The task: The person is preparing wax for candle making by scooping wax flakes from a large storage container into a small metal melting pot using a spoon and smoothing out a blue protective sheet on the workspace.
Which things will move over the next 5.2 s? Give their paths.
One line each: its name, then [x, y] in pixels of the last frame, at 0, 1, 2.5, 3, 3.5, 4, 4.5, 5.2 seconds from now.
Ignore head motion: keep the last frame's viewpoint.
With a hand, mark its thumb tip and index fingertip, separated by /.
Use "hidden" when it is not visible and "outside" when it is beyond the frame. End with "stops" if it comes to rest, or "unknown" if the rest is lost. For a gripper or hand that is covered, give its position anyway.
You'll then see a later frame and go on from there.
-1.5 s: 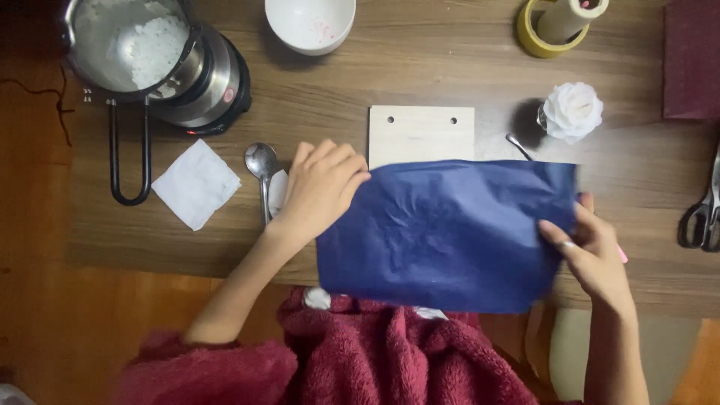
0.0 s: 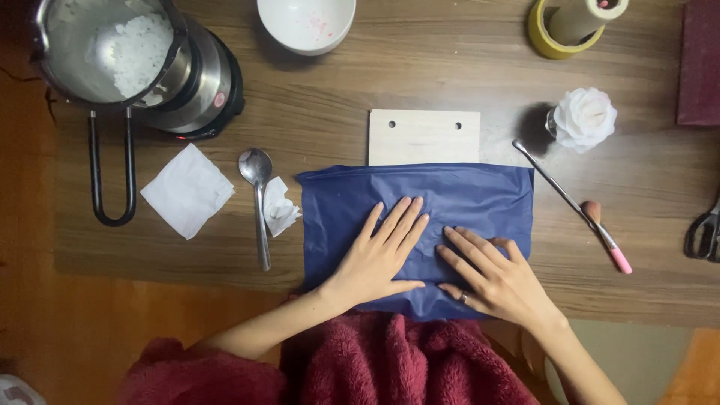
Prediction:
left hand: [423, 285]/[429, 217] [413, 267]/[416, 194] [411, 267]/[415, 194] [415, 266]/[421, 193] [407, 203]/[405, 190] [411, 192]/[406, 193] [412, 191]/[413, 192] [422, 273]/[438, 199]
right hand: [443, 280]/[443, 248] [443, 230]/[455, 191] [446, 213]/[459, 193] [491, 208]/[494, 193] [468, 199]/[475, 192] [444, 198]/[450, 193] [436, 191]/[431, 115] [415, 157]/[414, 104]

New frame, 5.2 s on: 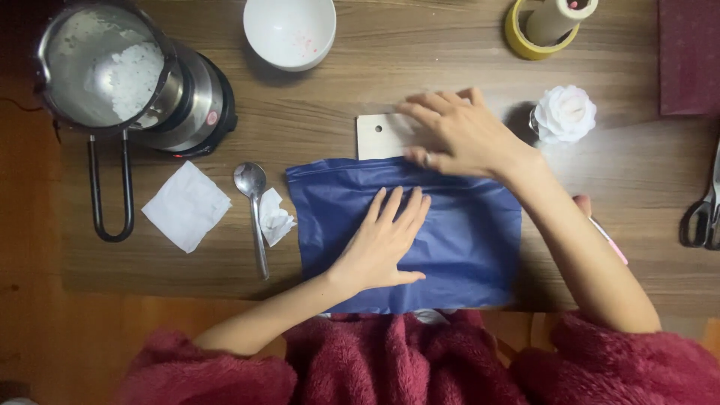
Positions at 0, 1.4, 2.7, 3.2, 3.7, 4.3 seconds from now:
left hand: [420, 275]/[430, 201] [422, 267]/[442, 206] [412, 273]/[414, 190] [393, 216]/[397, 191] [394, 213]/[396, 191] [393, 213]/[403, 193]
right hand: [405, 161]/[401, 111] [406, 161]/[416, 154] [440, 206]/[441, 192] [428, 202]/[434, 190] [432, 176]/[440, 139] [412, 193]/[410, 125]

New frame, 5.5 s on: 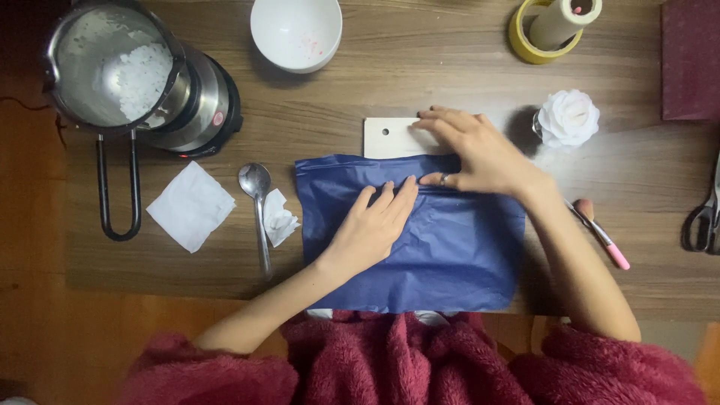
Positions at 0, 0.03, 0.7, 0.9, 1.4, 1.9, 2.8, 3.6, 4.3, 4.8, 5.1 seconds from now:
blue plastic sheet: [411, 233] [411, 233] [412, 233] [412, 233] [412, 233] [412, 233] [412, 233] [412, 236] [412, 231] [412, 224] [411, 217]
white bowl: [296, 29] [296, 29] [296, 29] [296, 29] [296, 29] [335, 46] [402, 74] [403, 75] [403, 75] [403, 75] [401, 65]
pale wooden board with holes: [414, 138] [414, 138] [414, 138] [414, 138] [414, 138] [414, 138] [414, 138] [414, 138] [414, 138] [414, 131] [413, 123]
left hand: [393, 216]/[417, 192] [393, 217]/[417, 192] [421, 220]/[424, 181] [418, 221]/[424, 183] [414, 224]/[430, 185] [411, 228]/[429, 184] [411, 226]/[429, 186] [398, 273]/[424, 204] [392, 265]/[410, 191] [391, 258]/[408, 184] [391, 251]/[408, 176]
right hand: [420, 183]/[418, 123] [424, 177]/[422, 118] [531, 32]/[562, 13] [447, 148]/[451, 130] [332, 74]/[353, 27] unknown

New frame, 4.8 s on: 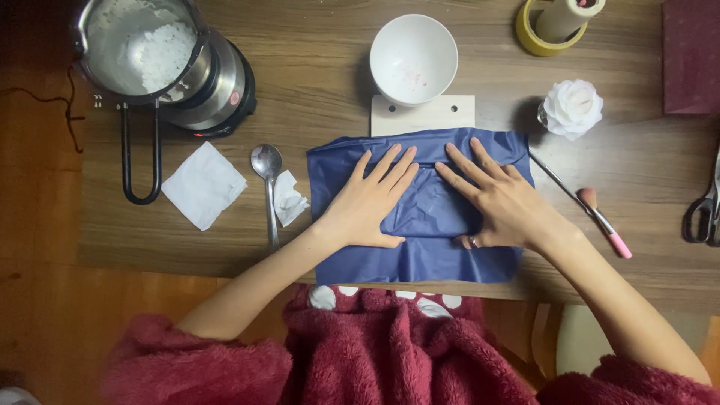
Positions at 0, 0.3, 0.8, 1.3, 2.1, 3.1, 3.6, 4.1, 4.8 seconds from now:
blue plastic sheet: [419, 208] [418, 201] [417, 189] [419, 188] [417, 195] [417, 206] stops
white bowl: [414, 60] [413, 51] [412, 40] stops
pale wooden board with holes: [423, 117] [422, 109] [422, 98] [422, 95] [420, 103] stops
left hand: [397, 241]/[417, 167] [398, 234]/[416, 160] [397, 224]/[415, 148] [398, 222]/[414, 153] [413, 227]/[421, 156] [405, 233]/[427, 170] [405, 235]/[428, 170] [407, 237]/[422, 167] [390, 223]/[394, 180]
right hand: [464, 251]/[441, 164] [462, 244]/[440, 156] [463, 231]/[438, 145] [465, 234]/[439, 148] [452, 121]/[438, 84] [455, 155]/[442, 96] [440, 156]/[443, 132] [442, 165]/[439, 133] [402, 132]/[404, 127]

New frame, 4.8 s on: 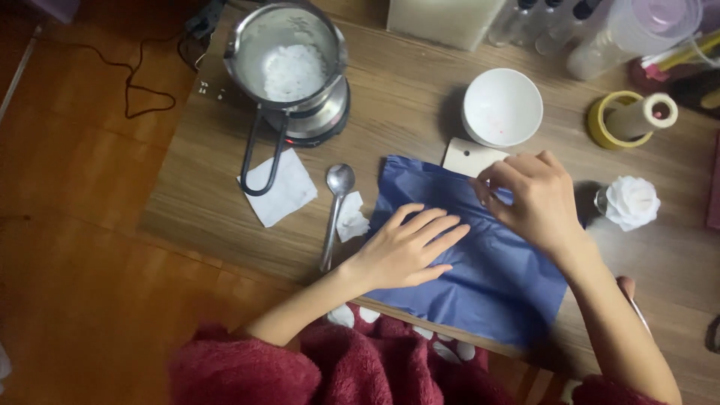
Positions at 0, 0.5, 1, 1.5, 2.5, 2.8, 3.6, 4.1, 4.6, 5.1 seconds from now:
metal melting pot with black handle: [287, 56] [287, 56] [288, 56] [305, 74] [344, 163] [356, 94] [347, 92] [334, 90] [330, 91] [306, 76]
left hand: [449, 265]/[467, 229] [245, 182]/[297, 195] [294, 156]/[303, 170] [321, 200]/[325, 212] [356, 250]/[364, 250] [375, 199]/[385, 206] [370, 191]/[381, 217] [372, 206]/[382, 214] [359, 192]/[373, 211] [348, 193]/[354, 204]
right hand: [480, 187]/[484, 183] [432, 185]/[452, 196] [430, 201]/[448, 207] [431, 206]/[448, 214] [427, 245]/[445, 240] [429, 238]/[449, 247] [358, 178]/[336, 179] [351, 175]/[330, 177] [340, 189]/[319, 186] [426, 208]/[418, 171]

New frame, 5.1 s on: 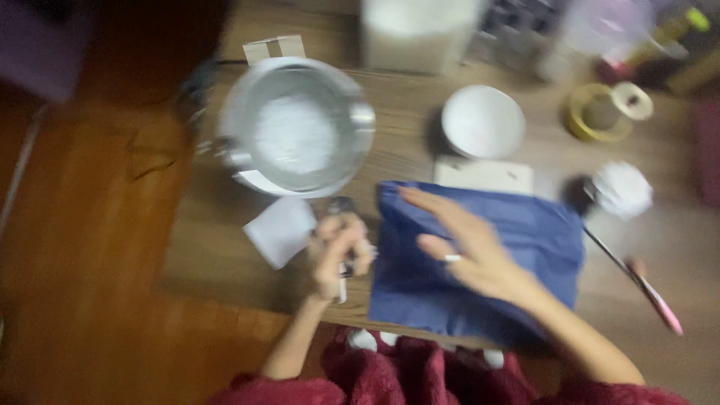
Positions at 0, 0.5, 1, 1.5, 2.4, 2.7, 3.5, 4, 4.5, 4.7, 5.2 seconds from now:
metal melting pot with black handle: [297, 128] [260, 135] [263, 122] [259, 115] [260, 123] [273, 123] [275, 123] [278, 124] stops
thin metal stirring spoon: [616, 261] [616, 261] [613, 244] [641, 266] [298, 111] [278, 83] [292, 92] [284, 98] [294, 118] [291, 103] [296, 109]
left hand: [351, 229]/[358, 238] [281, 224]/[287, 233] [272, 202]/[284, 215] [229, 194]/[307, 193] [263, 207]/[306, 224] [271, 209]/[314, 229] [270, 211]/[322, 227] [271, 211]/[327, 226] stops
right hand: [426, 234]/[413, 201] [674, 303]/[674, 304] [621, 260]/[634, 262] [667, 290]/[673, 270] [300, 111]/[308, 114] [277, 85]/[282, 85] [295, 95]/[297, 98] [295, 104]/[309, 108] [287, 117]/[304, 129] [280, 106]/[294, 123] [292, 116]/[300, 118]

